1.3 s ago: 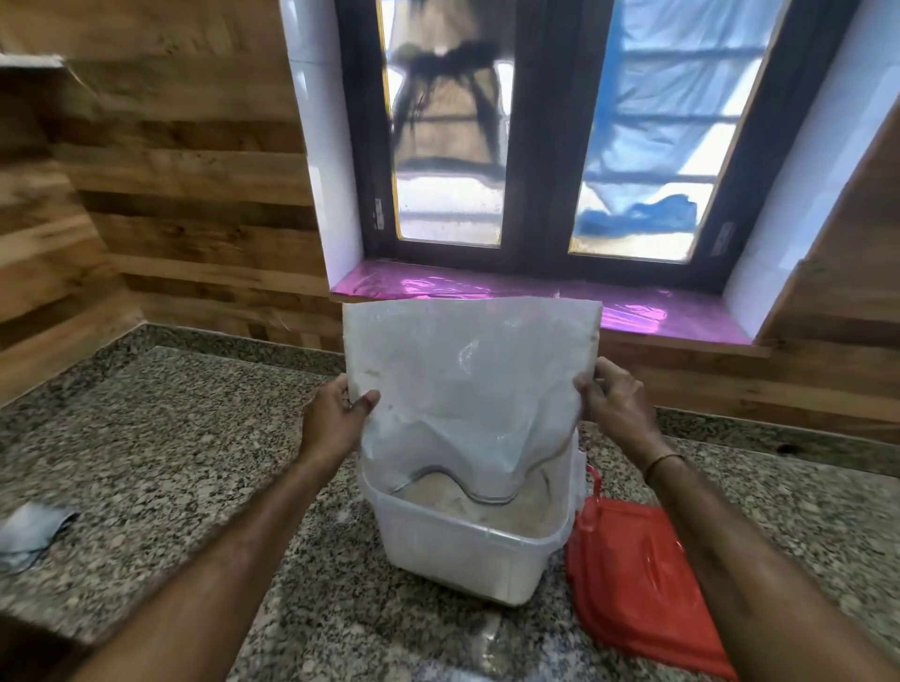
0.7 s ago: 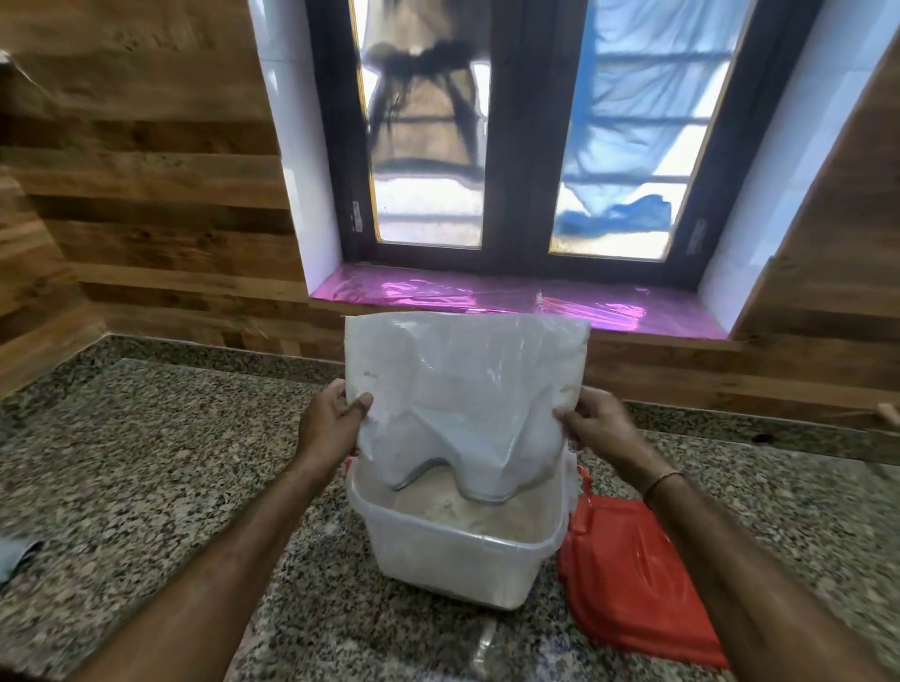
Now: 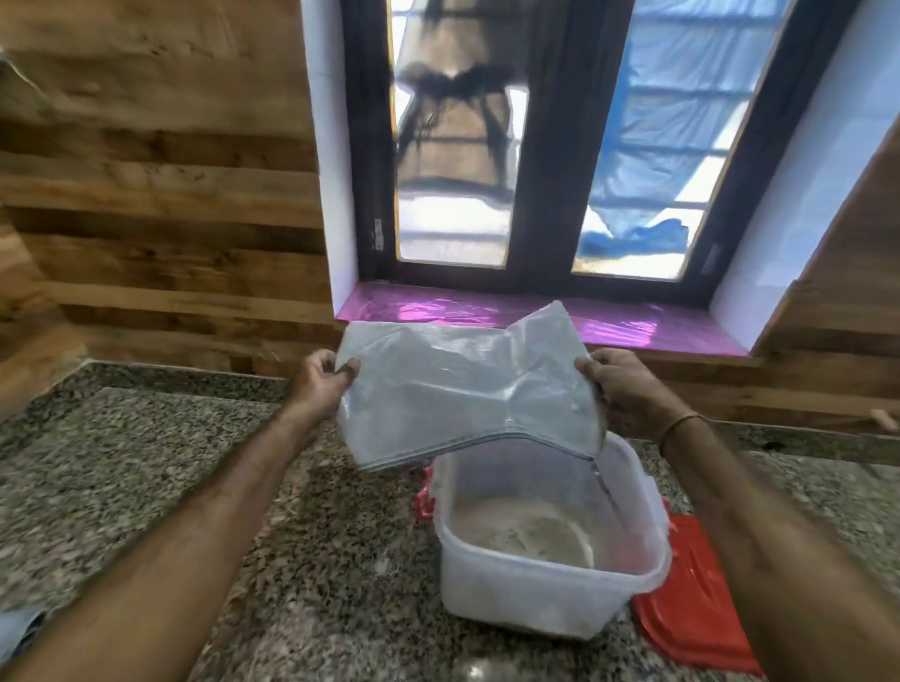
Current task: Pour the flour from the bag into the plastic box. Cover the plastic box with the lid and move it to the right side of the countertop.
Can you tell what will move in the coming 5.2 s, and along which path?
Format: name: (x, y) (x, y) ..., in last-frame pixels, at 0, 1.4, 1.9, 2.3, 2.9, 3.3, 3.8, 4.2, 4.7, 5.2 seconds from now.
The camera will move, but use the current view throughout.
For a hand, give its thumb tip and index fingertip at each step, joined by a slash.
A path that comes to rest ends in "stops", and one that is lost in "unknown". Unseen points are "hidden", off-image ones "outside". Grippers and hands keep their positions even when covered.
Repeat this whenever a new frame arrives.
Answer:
translucent plastic flour bag: (468, 387) (303, 592) (237, 571) stops
clear plastic box: (546, 541) (546, 541) (546, 541) (546, 541) (546, 541) (546, 541) (546, 541) (546, 541) (546, 541) (552, 627)
red plastic lid: (696, 598) (696, 598) (696, 598) (696, 598) (703, 584) (774, 559) (745, 452) (572, 481) (561, 492) (572, 524)
left hand: (359, 360)/(347, 369) (230, 497)/(200, 477) (495, 438)/(462, 397) (702, 517)/(643, 451) (678, 487)/(633, 439) (683, 486)/(633, 439) (652, 410)/(584, 383) (489, 450)/(436, 434) (486, 451)/(435, 450) (489, 474)/(440, 473)
right hand: (575, 360)/(574, 374) (325, 476)/(348, 456) (575, 433)/(595, 413) (727, 529)/(754, 523) (719, 573)/(756, 587) (813, 549)/(822, 543) (779, 445)/(772, 434) (619, 456)/(622, 460) (617, 462)/(633, 460) (640, 500)/(662, 503)

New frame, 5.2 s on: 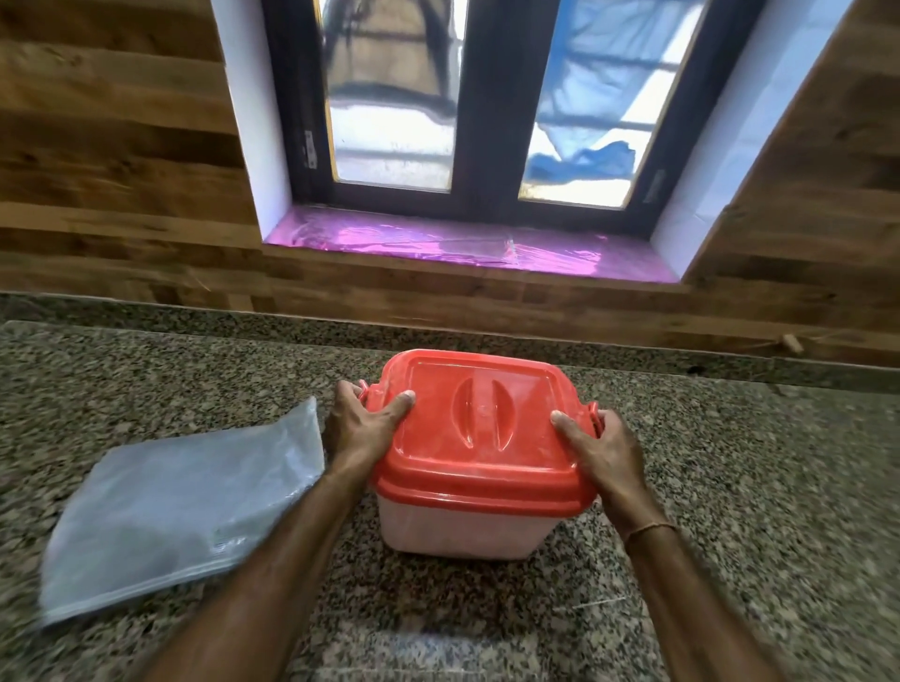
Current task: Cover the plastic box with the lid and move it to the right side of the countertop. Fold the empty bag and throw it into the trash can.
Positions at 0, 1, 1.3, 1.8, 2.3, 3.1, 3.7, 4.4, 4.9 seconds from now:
translucent plastic flour bag: (180, 506) (180, 506) (180, 506) (180, 506) (180, 506) (252, 513) (374, 534) (372, 514) (358, 505)
clear plastic box: (471, 523) (500, 484) (555, 418) (559, 407) (566, 384) stops
red plastic lid: (481, 426) (520, 391) (573, 336) (576, 329) (589, 312) (578, 314) stops
left hand: (414, 389)/(368, 391) (463, 351)/(445, 373) (530, 302)/(513, 327) (544, 288)/(509, 314) (493, 341)/(451, 339) (226, 542)/(187, 527) (320, 490)/(289, 465) (264, 529)/(271, 531) (255, 543)/(256, 544)
right hand: (555, 409)/(580, 414) (595, 373)/(595, 391) (638, 318)/(640, 336) (639, 307)/(645, 320) (619, 322)/(656, 313) (309, 515)/(307, 526) (439, 462)/(426, 457) (444, 444)/(454, 461) (447, 457)/(449, 469)

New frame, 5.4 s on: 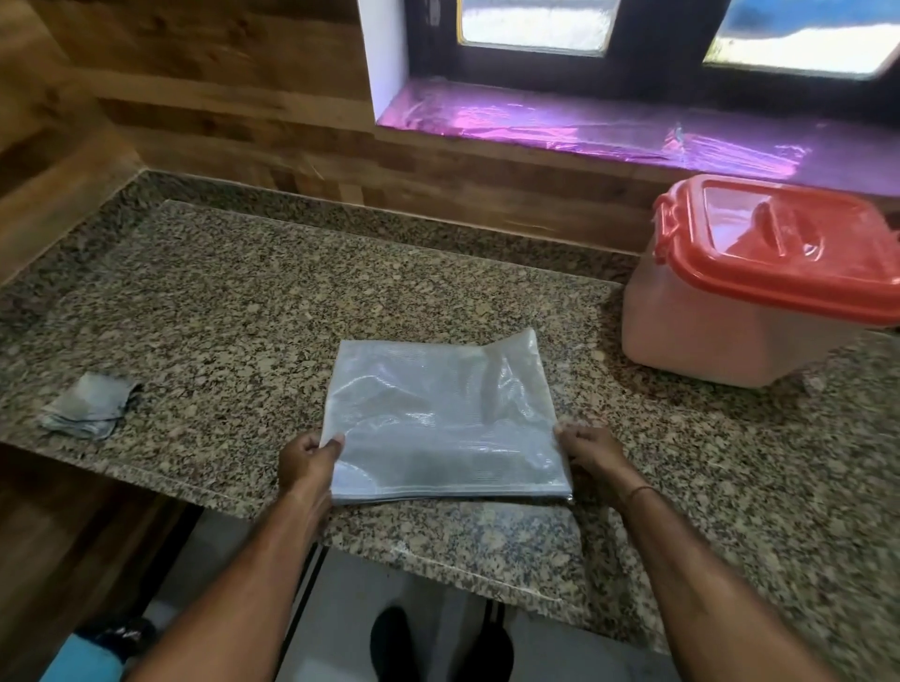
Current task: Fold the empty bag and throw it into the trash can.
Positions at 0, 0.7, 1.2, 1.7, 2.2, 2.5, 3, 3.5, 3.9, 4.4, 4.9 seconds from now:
translucent plastic flour bag: (443, 422) (453, 452) (453, 463) (453, 448) (456, 446) (480, 403) (457, 424) (455, 474) (464, 481) (342, 431) (139, 544)
left hand: (343, 441)/(339, 447) (342, 361)/(336, 379) (368, 362)/(350, 330) (383, 367)/(376, 366) (369, 374)/(364, 385) (368, 346)/(369, 350) (345, 433)/(329, 450) (415, 452)/(393, 410) (436, 461)/(419, 458) (254, 466)/(255, 465) outside
right hand: (553, 433)/(556, 453) (511, 352)/(524, 372) (517, 383)/(555, 376) (487, 447)/(527, 448) (483, 443)/(481, 452) (521, 376)/(516, 390) (494, 429)/(505, 465) (526, 442)/(537, 451) (496, 486)/(490, 472) (359, 427)/(362, 447) outside

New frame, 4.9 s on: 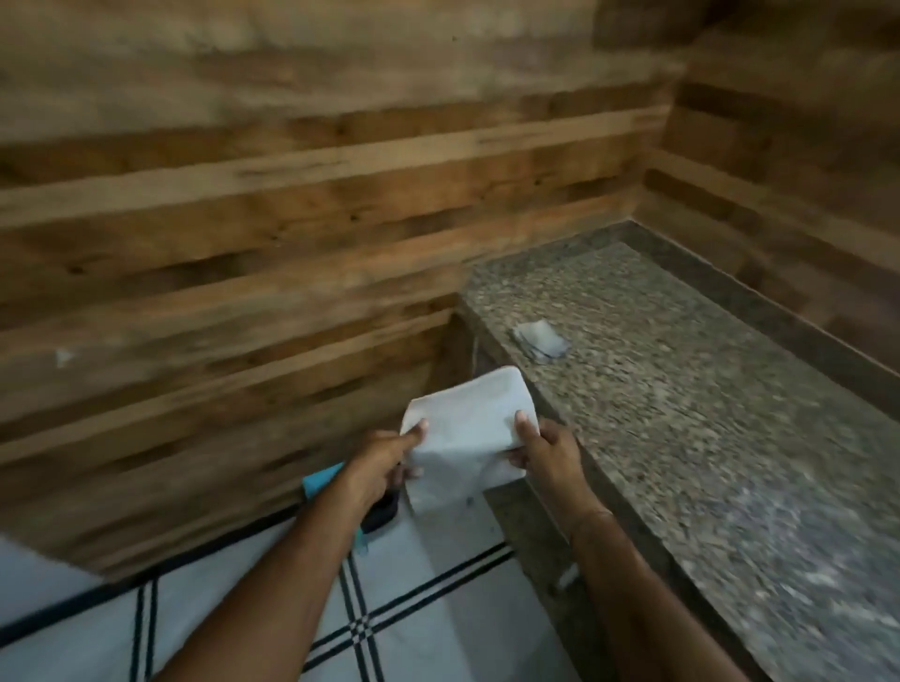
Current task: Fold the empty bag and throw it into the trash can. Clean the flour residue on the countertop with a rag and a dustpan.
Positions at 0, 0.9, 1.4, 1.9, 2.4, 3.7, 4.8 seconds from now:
translucent plastic flour bag: (467, 436) (290, 444) (279, 506) (287, 523) (328, 490) hidden (406, 414)
blue dustpan: (323, 482) (323, 482) (323, 482) (337, 481) (391, 473) (478, 470) (531, 445)
left hand: (430, 420)/(419, 442) (256, 456)/(261, 471) (262, 524)/(258, 528) (270, 541)/(267, 546) (316, 499)/(312, 503) (446, 424)/(445, 398) (543, 339)/(553, 334)
right hand: (516, 411)/(508, 429) (322, 439)/(326, 440) (331, 492)/(354, 501) (351, 527)/(352, 528) (404, 520)/(406, 525) (476, 540)/(478, 547) (517, 509)/(512, 521)

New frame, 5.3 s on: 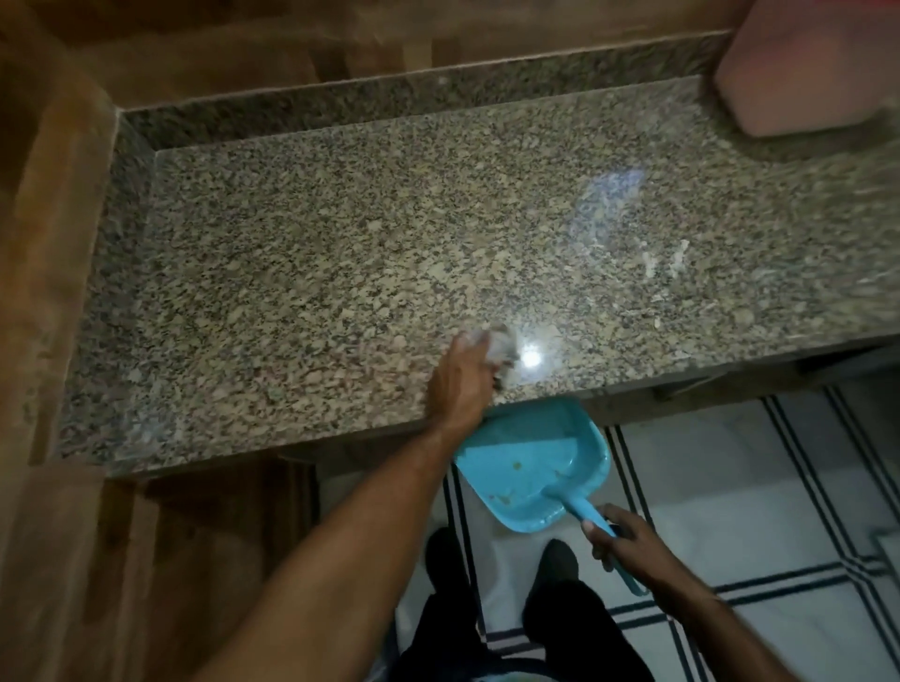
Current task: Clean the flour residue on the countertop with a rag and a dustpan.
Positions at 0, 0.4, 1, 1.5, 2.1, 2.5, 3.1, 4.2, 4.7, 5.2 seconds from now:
blue dustpan: (534, 464) (651, 447) (755, 408) (767, 399) (744, 411) (745, 412) (774, 416) (791, 415) (818, 410) (833, 425)
small grey rag: (495, 349) (500, 327) (548, 281) (568, 227) (603, 218) (695, 189) (649, 166) hidden (868, 192) outside
left hand: (500, 345)/(491, 337) (487, 349)/(472, 330) (529, 299)/(512, 292) (541, 254)/(528, 239) (572, 242)/(568, 218) (681, 193)/(646, 208) (636, 174)/(613, 170) unknown
right hand: (584, 526)/(586, 532) (701, 513)/(702, 524) (800, 461)/(803, 479) (807, 448)/(801, 457) (805, 470)/(804, 476) (806, 471)/(807, 478) (840, 489)/(838, 495) (849, 486)/(842, 491) (875, 483)/(867, 486) (897, 503)/(891, 505)

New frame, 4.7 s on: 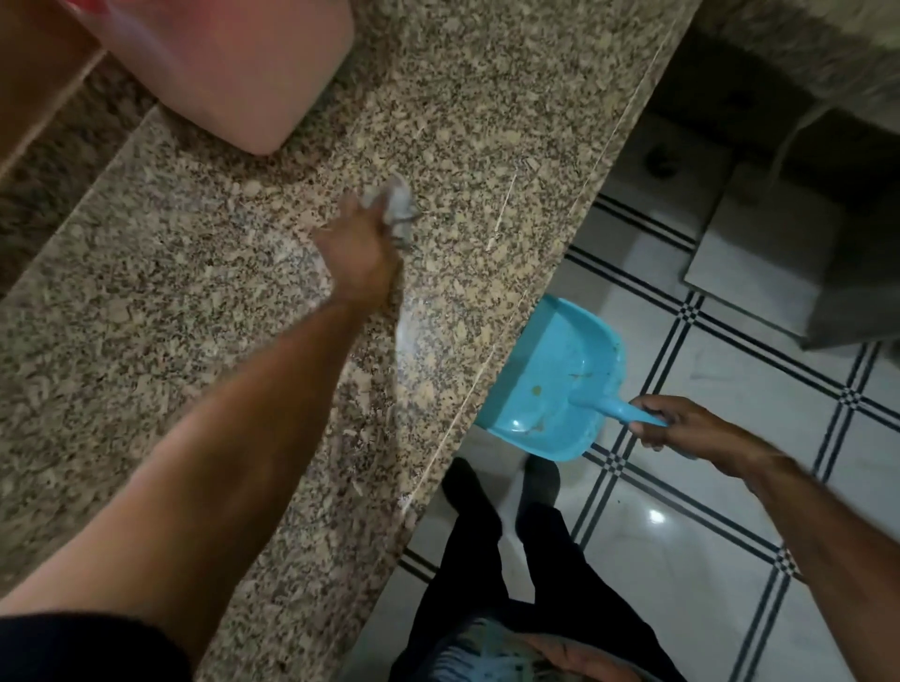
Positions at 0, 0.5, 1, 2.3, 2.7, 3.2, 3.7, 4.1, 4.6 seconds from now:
blue dustpan: (554, 380) (574, 380) (578, 402) (538, 444) (530, 443) (557, 438) (557, 441) (552, 433) (554, 424)
small grey rag: (394, 207) (498, 160) (482, 359) (460, 322) (270, 420) (294, 448) (353, 424) (375, 453) (342, 436)
left hand: (398, 206)/(389, 191) (484, 160)/(479, 144) (488, 346)/(490, 341) (451, 310)/(462, 307) (267, 454)/(249, 418) (288, 468)/(272, 445) (360, 441)/(329, 423) (385, 468)/(355, 468) (333, 453)/(321, 452)
right hand: (631, 428)/(629, 430) (655, 429)/(653, 432) (660, 455)/(654, 453) (625, 491)/(624, 491) (621, 477)/(617, 473) (654, 455)/(644, 449) (645, 445)/(644, 444) (640, 444)/(639, 444) (643, 436)/(641, 436)

